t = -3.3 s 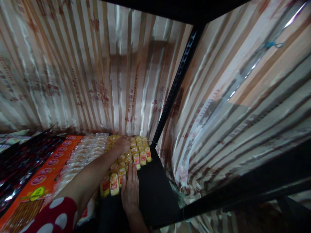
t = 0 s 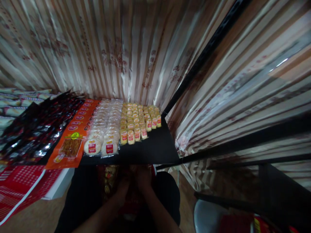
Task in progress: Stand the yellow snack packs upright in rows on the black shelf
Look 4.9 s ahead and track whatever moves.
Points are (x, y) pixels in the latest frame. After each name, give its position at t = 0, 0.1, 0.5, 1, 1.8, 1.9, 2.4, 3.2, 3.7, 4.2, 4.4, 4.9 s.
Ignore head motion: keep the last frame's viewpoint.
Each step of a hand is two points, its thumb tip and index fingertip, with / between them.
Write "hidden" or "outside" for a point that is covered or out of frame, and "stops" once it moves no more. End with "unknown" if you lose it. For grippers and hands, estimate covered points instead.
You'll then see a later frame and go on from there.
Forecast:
yellow snack pack with red label: hidden hidden (140, 175) (159, 146) (153, 128) (153, 128) (151, 128) stops
right hand: (138, 171)/(138, 166) (136, 175)/(137, 169) (142, 184)/(142, 175) (158, 152)/(157, 146) (152, 132)/(154, 128) (152, 132)/(154, 127) (153, 133)/(152, 129) (156, 132)/(154, 126) (156, 125)/(153, 123) (156, 118)/(153, 116) (155, 115)/(152, 113) (154, 114)/(153, 111)

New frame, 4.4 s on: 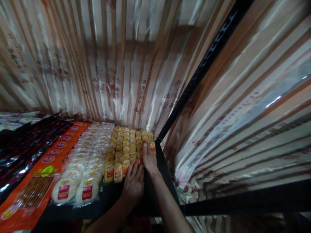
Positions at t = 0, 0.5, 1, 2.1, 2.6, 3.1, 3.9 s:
right hand: (145, 144)/(144, 140) (144, 142)/(144, 138) (144, 140)/(146, 137) (140, 132)/(141, 132) (140, 128)/(141, 127) (137, 128)/(139, 128) (153, 153)/(151, 147)

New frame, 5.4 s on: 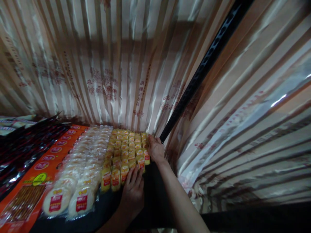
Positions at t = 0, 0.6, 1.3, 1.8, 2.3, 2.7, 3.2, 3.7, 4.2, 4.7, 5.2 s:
left hand: (141, 187)/(146, 179) (141, 186)/(146, 179) (141, 186)/(146, 179) (141, 187)/(145, 179) (142, 187)/(146, 179) (142, 187)/(146, 179) (141, 187)/(146, 179) (142, 188)/(144, 180) (145, 206)/(149, 198) outside unknown
right hand: (151, 144)/(149, 135) (149, 143)/(147, 135) (147, 140)/(147, 130) (160, 141)/(157, 139) (155, 142)/(153, 138) (153, 142)/(153, 138) (155, 142)/(154, 138) (162, 188)/(159, 176) outside outside unknown

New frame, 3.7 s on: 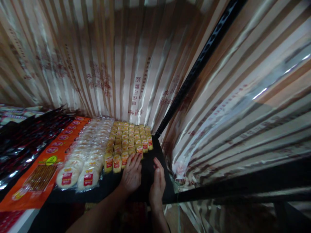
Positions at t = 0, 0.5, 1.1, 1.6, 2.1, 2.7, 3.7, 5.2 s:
yellow snack pack with red label: hidden hidden hidden hidden hidden (123, 223) (156, 154) (153, 133)
left hand: (140, 171)/(143, 164) (142, 183)/(146, 177) (103, 227)/(108, 221) unknown
right hand: (157, 169)/(155, 160) (147, 216)/(143, 203) (109, 218)/(104, 215) unknown

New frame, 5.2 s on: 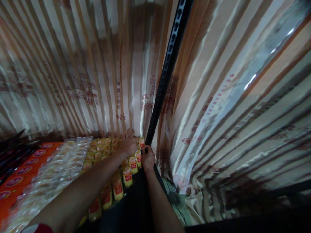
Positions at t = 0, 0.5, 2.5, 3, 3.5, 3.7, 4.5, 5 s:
yellow snack pack with red label: hidden hidden hidden hidden outside outside (145, 172) (146, 150)
left hand: (137, 143)/(141, 139) (137, 144)/(140, 141) outside outside outside outside (143, 169)/(147, 162) (144, 143)/(149, 139)
right hand: (145, 149)/(143, 148) (148, 150)/(145, 146) outside outside outside outside (147, 191)/(151, 176) (150, 164)/(151, 151)

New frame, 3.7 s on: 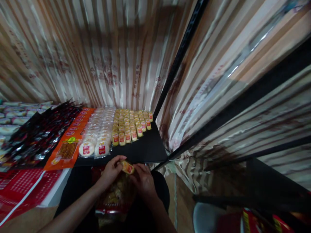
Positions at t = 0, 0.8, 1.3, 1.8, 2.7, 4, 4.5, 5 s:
yellow snack pack with red label: (128, 168) (152, 131) (154, 121) (152, 121) stops
left hand: (123, 165)/(126, 158) (152, 126)/(155, 123) (154, 115)/(157, 112) (152, 116)/(156, 116) (153, 123)/(158, 123) unknown
right hand: (133, 175)/(133, 165) (153, 137)/(156, 131) (156, 126)/(158, 119) (154, 128)/(153, 122) (154, 126)/(154, 121) unknown

